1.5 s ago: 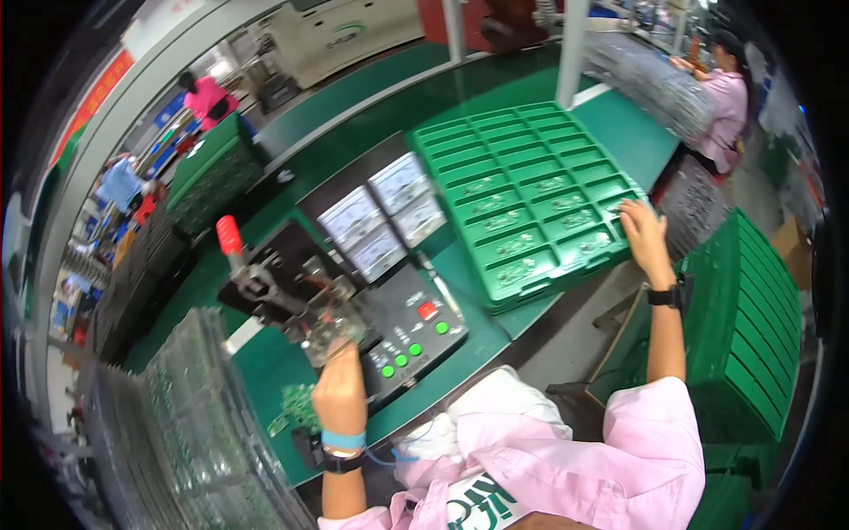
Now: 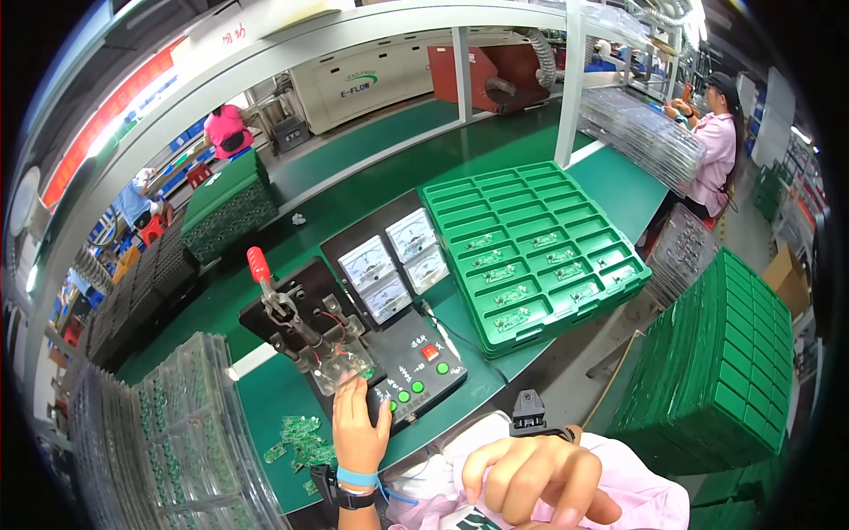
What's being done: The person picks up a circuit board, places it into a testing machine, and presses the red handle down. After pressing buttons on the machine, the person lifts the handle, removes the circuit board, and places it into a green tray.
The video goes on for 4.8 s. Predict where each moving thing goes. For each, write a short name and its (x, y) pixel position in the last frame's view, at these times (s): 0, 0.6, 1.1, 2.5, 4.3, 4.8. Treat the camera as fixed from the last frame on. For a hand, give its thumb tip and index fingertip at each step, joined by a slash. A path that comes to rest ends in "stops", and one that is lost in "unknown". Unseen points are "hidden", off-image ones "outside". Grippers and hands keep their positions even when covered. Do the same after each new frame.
red clamp handle: (259, 265) (259, 265) (296, 373) (324, 364) (320, 357) (320, 357)
small green circuit board: (361, 376) (599, 241) stops
small green circuit board: hidden hidden hidden hidden (386, 359) (357, 378)
left hand: (384, 403)/(364, 381) (296, 315)/(248, 280) (348, 418)/(313, 387) (358, 433)/(326, 383) (405, 387)/(389, 361) (327, 352)/(268, 306)
right hand: (625, 513)/(557, 525) (654, 473)/(599, 486) (524, 455)/(461, 419) (352, 423)/(324, 399) (625, 239)/(617, 228) (575, 273)/(578, 259)

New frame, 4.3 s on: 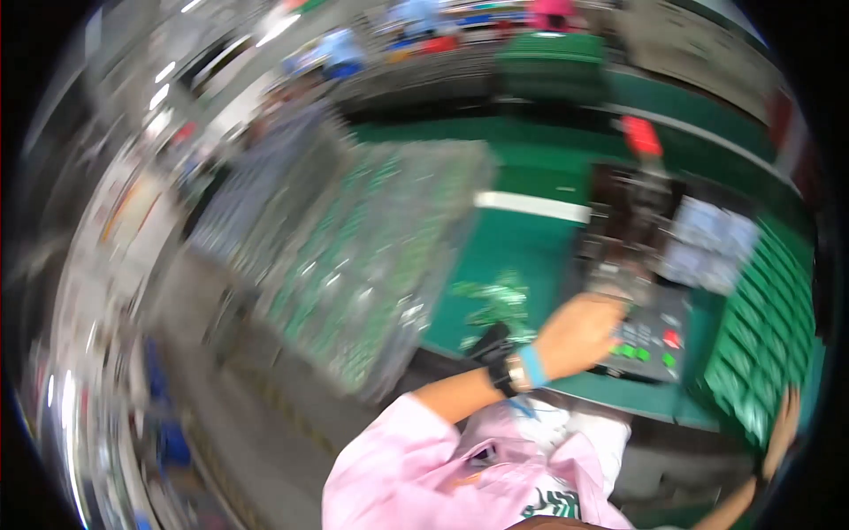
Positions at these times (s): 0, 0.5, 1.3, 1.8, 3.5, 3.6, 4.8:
small green circuit board: (621, 307) (594, 302) stops
left hand: (612, 343)/(622, 312) (628, 266)/(621, 184) (540, 512)/(611, 452) unknown
right hand: (788, 402)/(792, 386) (760, 385)/(769, 378) unknown

